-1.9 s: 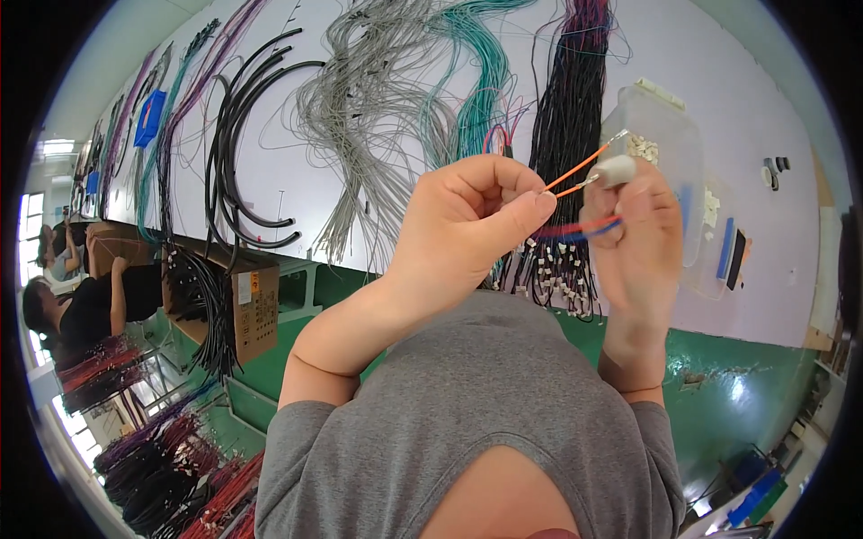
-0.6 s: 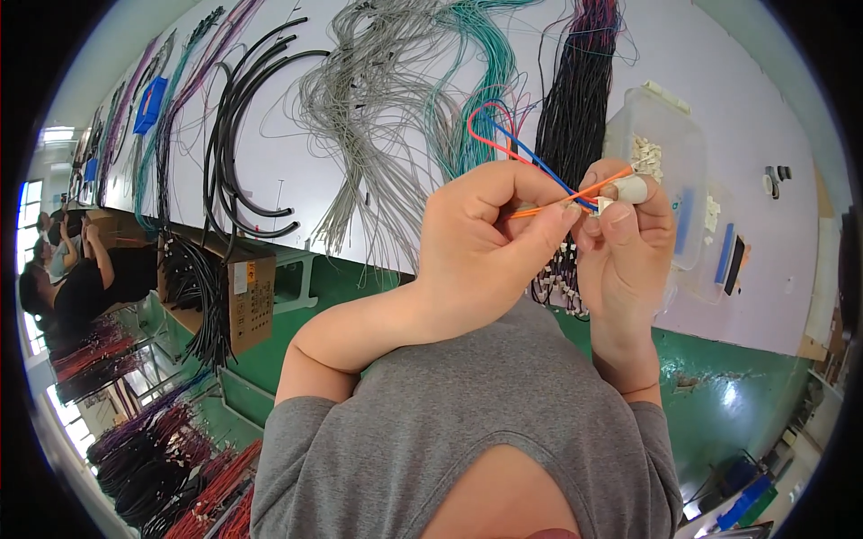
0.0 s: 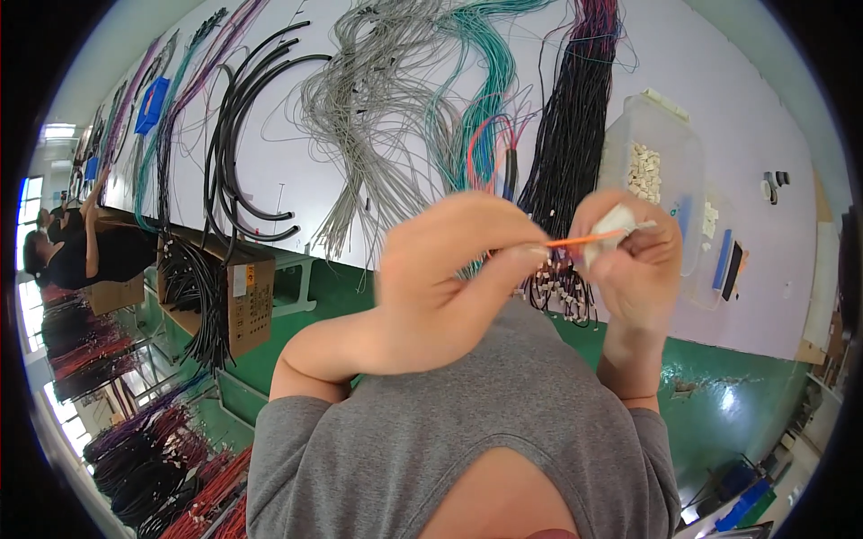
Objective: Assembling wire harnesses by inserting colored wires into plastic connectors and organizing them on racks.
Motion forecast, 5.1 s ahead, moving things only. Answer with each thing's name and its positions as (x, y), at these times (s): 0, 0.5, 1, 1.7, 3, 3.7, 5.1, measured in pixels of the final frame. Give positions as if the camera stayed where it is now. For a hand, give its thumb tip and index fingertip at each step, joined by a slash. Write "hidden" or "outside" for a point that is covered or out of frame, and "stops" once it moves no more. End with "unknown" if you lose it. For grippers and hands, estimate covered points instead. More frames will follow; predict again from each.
black-sleeved harness with colored wires: (502, 148) (510, 190) (513, 185) (506, 170) (568, 147) (576, 161) (593, 192)
cream plastic connector: (632, 229) (653, 240) (642, 238) (575, 272) (474, 238) (492, 255) (589, 266)
left hand: (531, 247)/(536, 235) (544, 280)/(549, 286) (540, 278)/(546, 284) (536, 273)/(534, 278) (480, 251)/(490, 234) (500, 274)/(502, 249) (579, 257)/(592, 258)
right hand: (588, 262)/(597, 240) (678, 252)/(665, 226) (665, 251)/(654, 222) (579, 281)/(585, 261) (632, 281)/(634, 283) (627, 274)/(632, 277) (602, 284)/(624, 269)

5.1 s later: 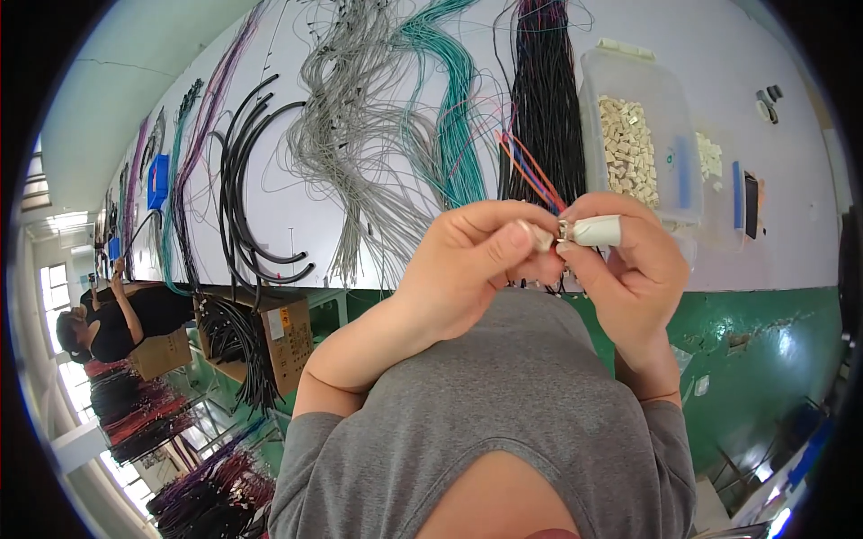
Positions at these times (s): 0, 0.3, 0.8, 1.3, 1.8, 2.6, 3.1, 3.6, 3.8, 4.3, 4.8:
black-sleeved harness with colored wires: (523, 162) (531, 159) (527, 161) (523, 164) (537, 166) (529, 167) (536, 151) (577, 224) (599, 202) (570, 166) (553, 161)
cream plastic connector: (541, 237) (543, 228) (534, 238) (544, 279) (548, 273) (472, 218) (488, 210) (515, 234) (515, 239) (504, 200) (478, 175)
left hand: (524, 231)/(546, 228) (510, 210)/(532, 209) (521, 237)/(525, 225) (520, 274)/(531, 257) (531, 279)/(536, 253) (446, 219)/(444, 202) (459, 198)/(477, 205) (497, 216)/(495, 211) (506, 232)/(496, 214) (490, 177)/(494, 191) (454, 156)/(476, 169)
right hand: (565, 252)/(580, 230) (563, 246)/(579, 222) (560, 258)/(570, 240) (553, 288)/(558, 271) (545, 281)/(566, 261) (525, 248)/(544, 232) (547, 224)/(574, 213) (568, 205)/(581, 177) (647, 232)/(648, 227) (647, 244)/(653, 250) (645, 250)/(652, 252)

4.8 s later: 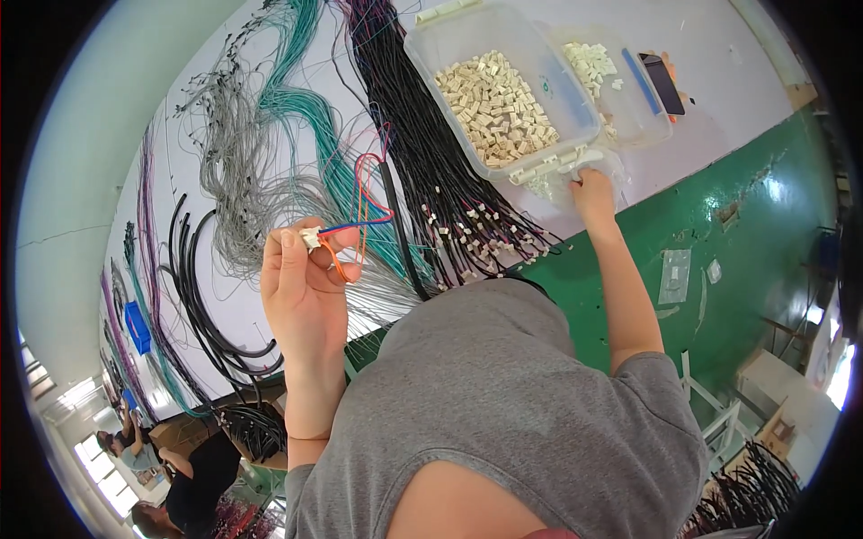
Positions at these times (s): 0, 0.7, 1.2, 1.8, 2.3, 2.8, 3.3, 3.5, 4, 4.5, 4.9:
black-sleeved harness with colored wires: (372, 182) (366, 186) (346, 188) (347, 183) (341, 188) (354, 179) (351, 185) (351, 186) (358, 178) (350, 179) (349, 178)
cream plastic connector: (310, 239) (332, 248) (380, 252) (388, 246) (326, 234) (352, 239) (359, 246) (366, 247) (380, 254) (382, 251) (393, 258)
left hand: (282, 236)/(305, 235) (307, 243)/(319, 238) (397, 249)/(402, 241) (377, 247)/(381, 238) (315, 242)/(327, 222) (347, 258)/(347, 241) (356, 264)/(362, 247) (365, 267)/(365, 250) (390, 270)/(382, 257) (386, 269)/(373, 259) (395, 271)/(385, 261)
right hand: (572, 186)/(580, 184) (580, 168)/(577, 164) (412, 246)/(414, 230) (400, 261)/(393, 232) (404, 262)/(400, 238) (386, 235)/(382, 217) (401, 247)/(396, 231) (402, 247)/(399, 231) (404, 246)/(397, 236) (411, 234)/(408, 227) (421, 243)/(414, 234)

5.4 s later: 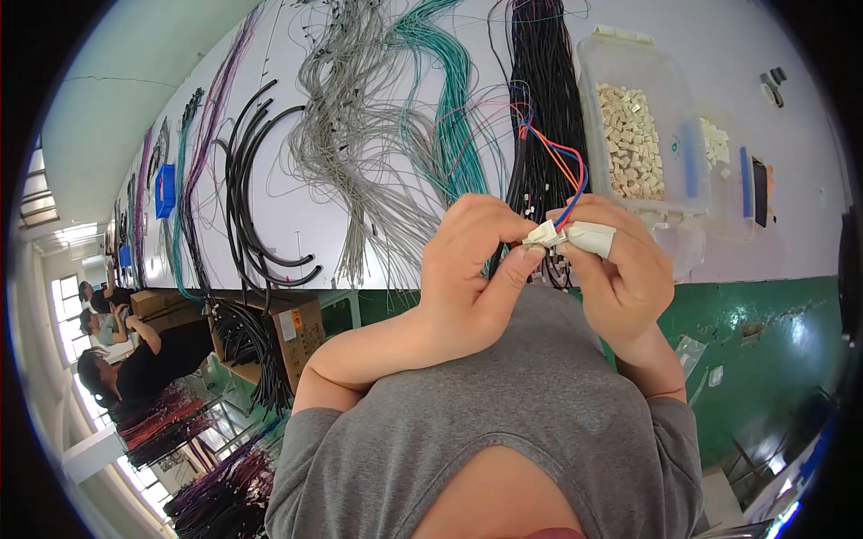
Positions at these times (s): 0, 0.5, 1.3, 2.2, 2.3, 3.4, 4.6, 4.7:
black-sleeved harness with colored wires: (546, 146) (551, 149) (524, 192) (508, 199) (509, 200) (518, 161) (505, 112) (505, 110)
cream plastic connector: (543, 236) (560, 246) hidden hidden hidden (589, 227) (566, 192) (568, 192)
left hand: (535, 253)/(530, 238) (538, 254)/(537, 239) (511, 212)/(520, 199) (503, 230)/(511, 215) (503, 230)/(511, 216) (466, 139)/(472, 141) (514, 205)/(517, 205) (516, 206)/(519, 206)
right hand: (563, 240)/(572, 228) (570, 261)/(585, 245) (572, 233)/(564, 220) (524, 208)/(521, 214) (524, 210)/(521, 215) (735, 82)/(715, 77) (706, 180)/(717, 182) (709, 183)/(721, 187)

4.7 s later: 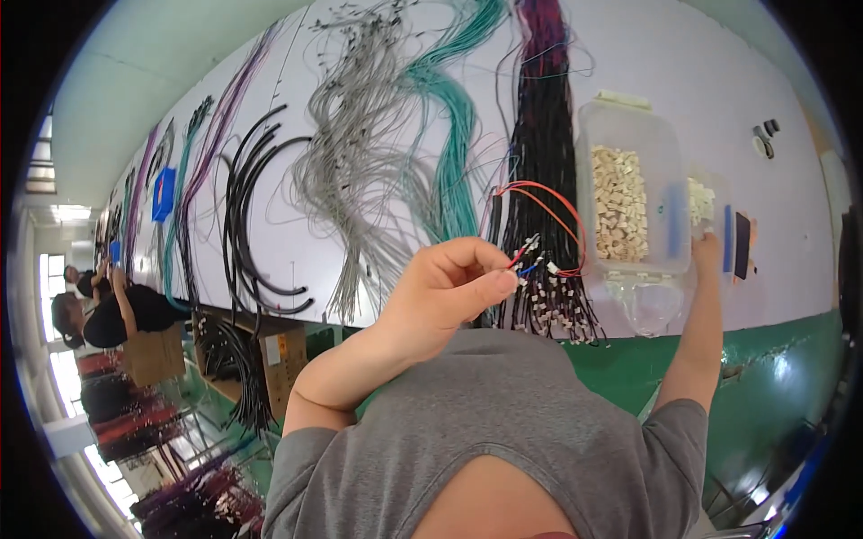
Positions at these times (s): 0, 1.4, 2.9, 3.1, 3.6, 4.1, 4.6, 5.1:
black-sleeved harness with colored wires: (508, 190) (490, 215) (488, 215) (485, 214) (480, 212) (475, 214) (478, 213) (485, 212)
cream plastic connector: (554, 268) hidden (529, 282) (527, 282) (523, 281) (515, 284) (520, 280) (526, 280)
white plastic connector: hidden (552, 301) (538, 300) (539, 288) (538, 298) (536, 301) (545, 297) (553, 293)
left hand: (508, 278)/(511, 277) (501, 309)/(491, 322) (497, 296)/(490, 309) (502, 294)/(498, 306) (505, 297)/(496, 308) (511, 306)/(504, 312) (501, 325)/(509, 323) (504, 332)/(500, 327)
right hand: (692, 238)/(703, 241) (576, 294)/(538, 279) (554, 284)/(549, 291) (552, 270)/(549, 279) (552, 284)/(555, 289) (548, 284)/(552, 289) unknown

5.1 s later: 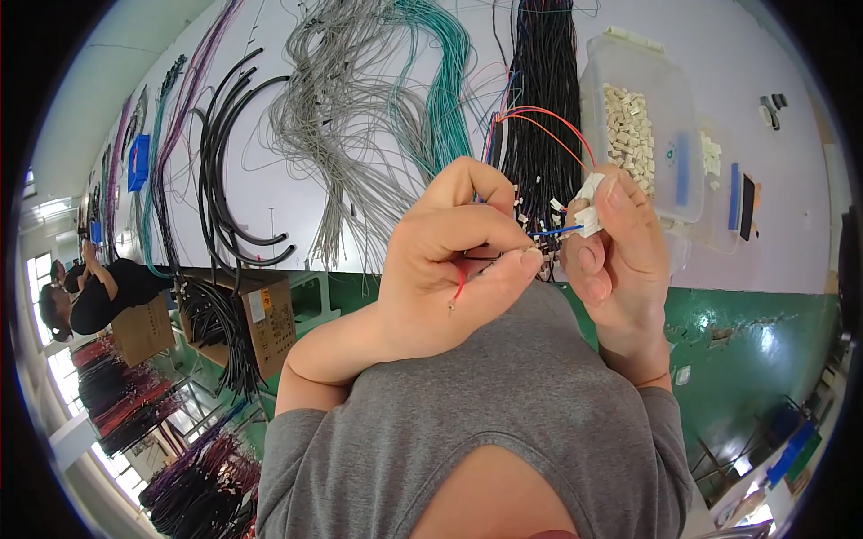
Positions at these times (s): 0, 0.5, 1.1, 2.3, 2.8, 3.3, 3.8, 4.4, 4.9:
black-sleeved harness with colored wires: (504, 119) (500, 120) (499, 124) (504, 119) (503, 122) (542, 124) (581, 133) (573, 128) (574, 126)
cream plastic connector: (556, 205) (555, 206) (553, 207) (555, 206) (553, 206) (590, 212) (613, 216) (609, 211) (608, 210)
white plastic connector: (588, 222) (584, 227) (565, 239) (602, 233) (589, 239) (564, 244) (499, 240) (481, 265) (487, 254)
left hand: (528, 270)/(522, 263) (524, 267)/(527, 263) (536, 255)/(539, 255) (535, 262)/(531, 257) (524, 256)/(528, 247) (527, 254)/(535, 245) (488, 255)/(505, 228) (467, 279)/(478, 257) (475, 270)/(485, 250)
right hand: (612, 176)/(604, 212) (604, 181)/(600, 214) (576, 217)/(579, 229) (629, 204)/(610, 212) (611, 208)/(598, 222) (573, 224)/(576, 239) (727, 248)/(721, 256) (685, 207)/(698, 211) (689, 205)/(691, 207)

